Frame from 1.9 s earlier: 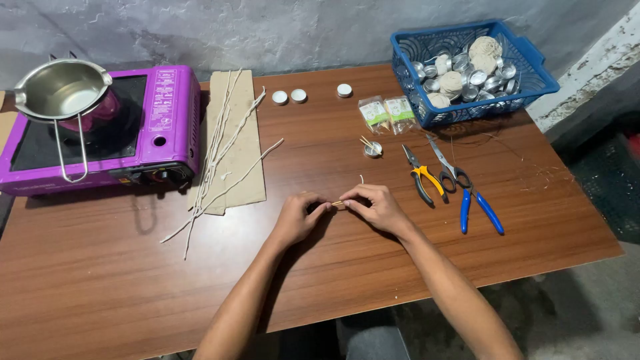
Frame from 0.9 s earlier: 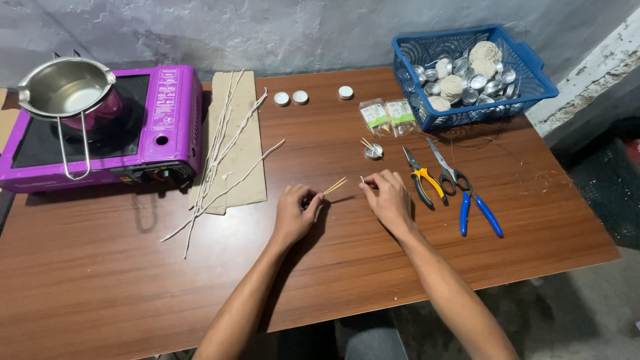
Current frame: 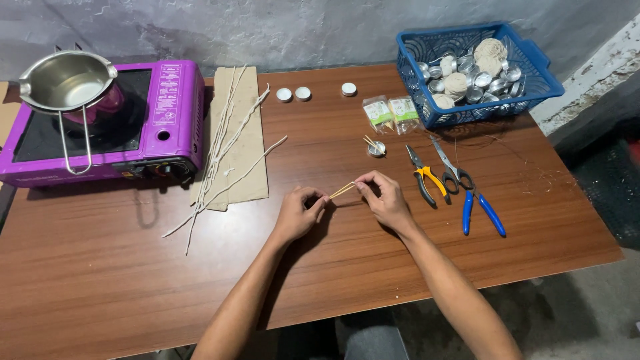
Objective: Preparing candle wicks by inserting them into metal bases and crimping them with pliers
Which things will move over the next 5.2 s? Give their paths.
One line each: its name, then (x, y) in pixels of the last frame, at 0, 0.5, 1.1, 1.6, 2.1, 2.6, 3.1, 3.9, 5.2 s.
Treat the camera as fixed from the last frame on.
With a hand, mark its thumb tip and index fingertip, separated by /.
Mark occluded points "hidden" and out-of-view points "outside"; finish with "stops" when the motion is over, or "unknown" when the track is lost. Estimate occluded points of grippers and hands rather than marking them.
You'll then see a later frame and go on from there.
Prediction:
pair of wooden toothpicks: (341, 191) (343, 192) (342, 193) (336, 202) (333, 204) (337, 200) stops
short white wick piece: (354, 183) (342, 194) (347, 199) (338, 201) hidden hidden hidden hidden hidden
right hand: (358, 184)/(356, 183) (347, 195)/(347, 194) (348, 200)/(344, 179) (344, 202)/(338, 197) stops

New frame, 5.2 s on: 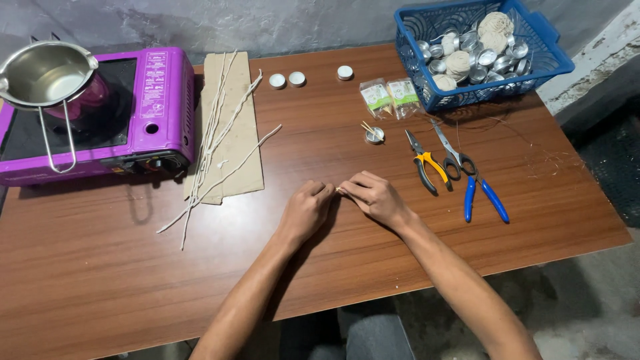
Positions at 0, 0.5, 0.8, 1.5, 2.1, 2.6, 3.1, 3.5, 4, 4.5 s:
thin copper wire: (458, 134) (458, 134) (458, 134) (460, 129) (471, 121) (357, 182) (347, 193) (348, 194) (380, 222) (382, 224)
right hand: (344, 191)/(340, 190) (343, 190)/(341, 188) (342, 191)/(339, 187) (458, 138)/(462, 139) (475, 124)/(473, 118) (364, 182)/(356, 178) (351, 191)/(341, 185) (348, 192)/(338, 184) stops

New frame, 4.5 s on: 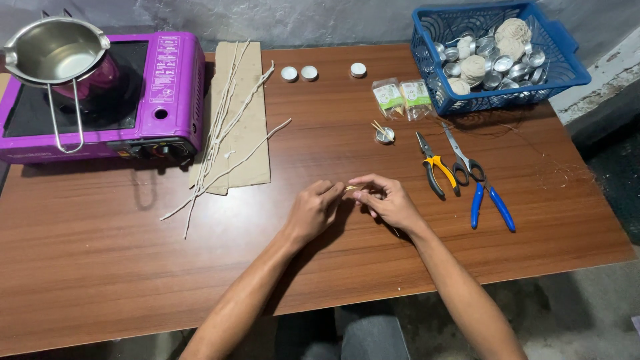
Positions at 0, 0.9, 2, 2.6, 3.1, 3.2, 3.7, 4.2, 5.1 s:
right hand: (356, 195)/(352, 182) (356, 191)/(352, 181) (356, 196)/(352, 186) (354, 199)/(349, 195) (359, 198)/(353, 193) (356, 198)/(351, 192) (361, 196)/(354, 192) (360, 191)/(354, 187) (359, 192)/(357, 185)

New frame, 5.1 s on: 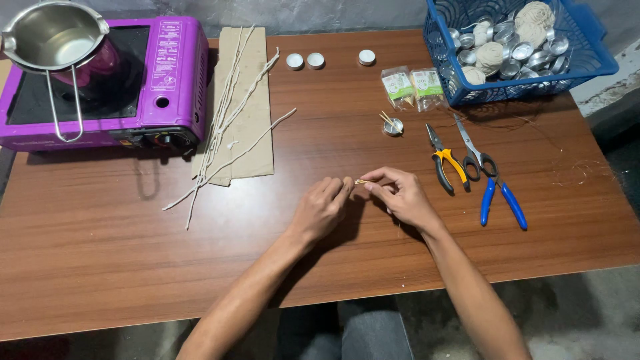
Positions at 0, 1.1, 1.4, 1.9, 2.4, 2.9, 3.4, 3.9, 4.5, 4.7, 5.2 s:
pair of wooden toothpicks: (359, 182) (360, 185) (360, 186) (360, 186) (360, 187) (361, 187) (365, 189) (368, 194) (368, 194) stops
short white wick piece: (359, 182) (359, 185) (359, 187) (359, 189) (358, 190) (360, 190) (362, 192) (364, 195) hidden hidden hidden
left hand: (348, 192)/(348, 184) (347, 194)/(350, 190) (346, 193)/(349, 193) (346, 192)/(351, 191) (345, 193)/(351, 191) (348, 194)/(353, 191) (349, 196)/(353, 191) (353, 197)/(354, 197) (351, 202)/(355, 197) (351, 203)/(354, 196) (351, 208)/(356, 201)
right hand: (365, 185)/(363, 178) (370, 194)/(365, 184) (370, 193)/(366, 185) (367, 190)/(365, 187) (365, 190)/(362, 188) (366, 189)/(363, 187) (371, 190)/(368, 188) (375, 195)/(371, 191) (372, 198)/(373, 193) (369, 196)/(371, 193) (370, 200)/(374, 197)

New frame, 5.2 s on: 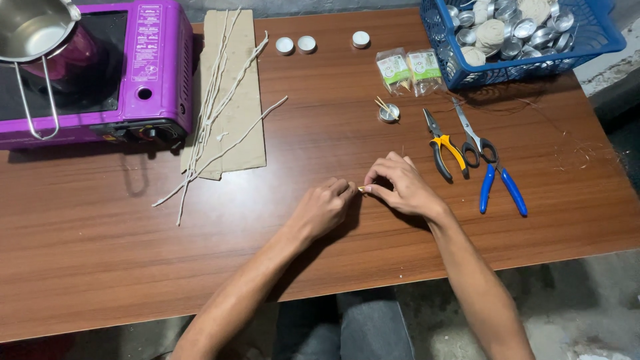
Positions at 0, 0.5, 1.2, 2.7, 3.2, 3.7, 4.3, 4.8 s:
blue-handled wire cutters: (498, 185) (498, 185) hidden (397, 189) (393, 186) stops
right hand: (366, 190)/(370, 188) (407, 153)/(407, 145) (469, 162)/(483, 161) (388, 189)/(404, 194) (382, 187)/(398, 190) (381, 187)/(397, 190) (380, 186)/(403, 193) (382, 186)/(407, 198)

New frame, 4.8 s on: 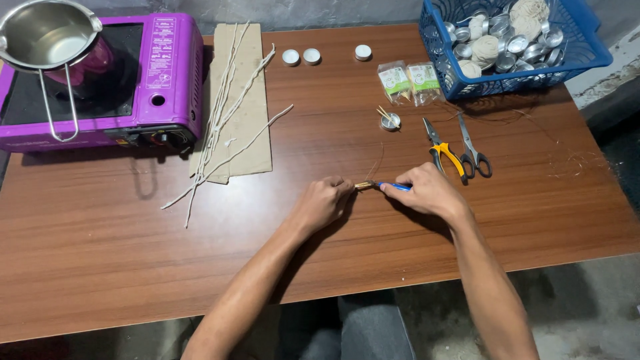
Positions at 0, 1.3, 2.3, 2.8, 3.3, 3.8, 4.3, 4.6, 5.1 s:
thin copper wire: (380, 160) (386, 146) stops
blue-handled wire cutters: (394, 186) (477, 170) (492, 168) stops
left hand: (350, 193)/(349, 195) (351, 195)/(350, 195) (355, 196)/(356, 196) (354, 197)/(354, 197) (354, 197)/(353, 197) (354, 197)/(354, 196) (356, 199)/(357, 198) (362, 198)/(349, 204) (360, 193)/(343, 205)
right hand: (385, 190)/(410, 202) (468, 170)/(485, 172) (380, 193)/(378, 186) (375, 190)/(373, 187) (369, 193)/(372, 186) stops

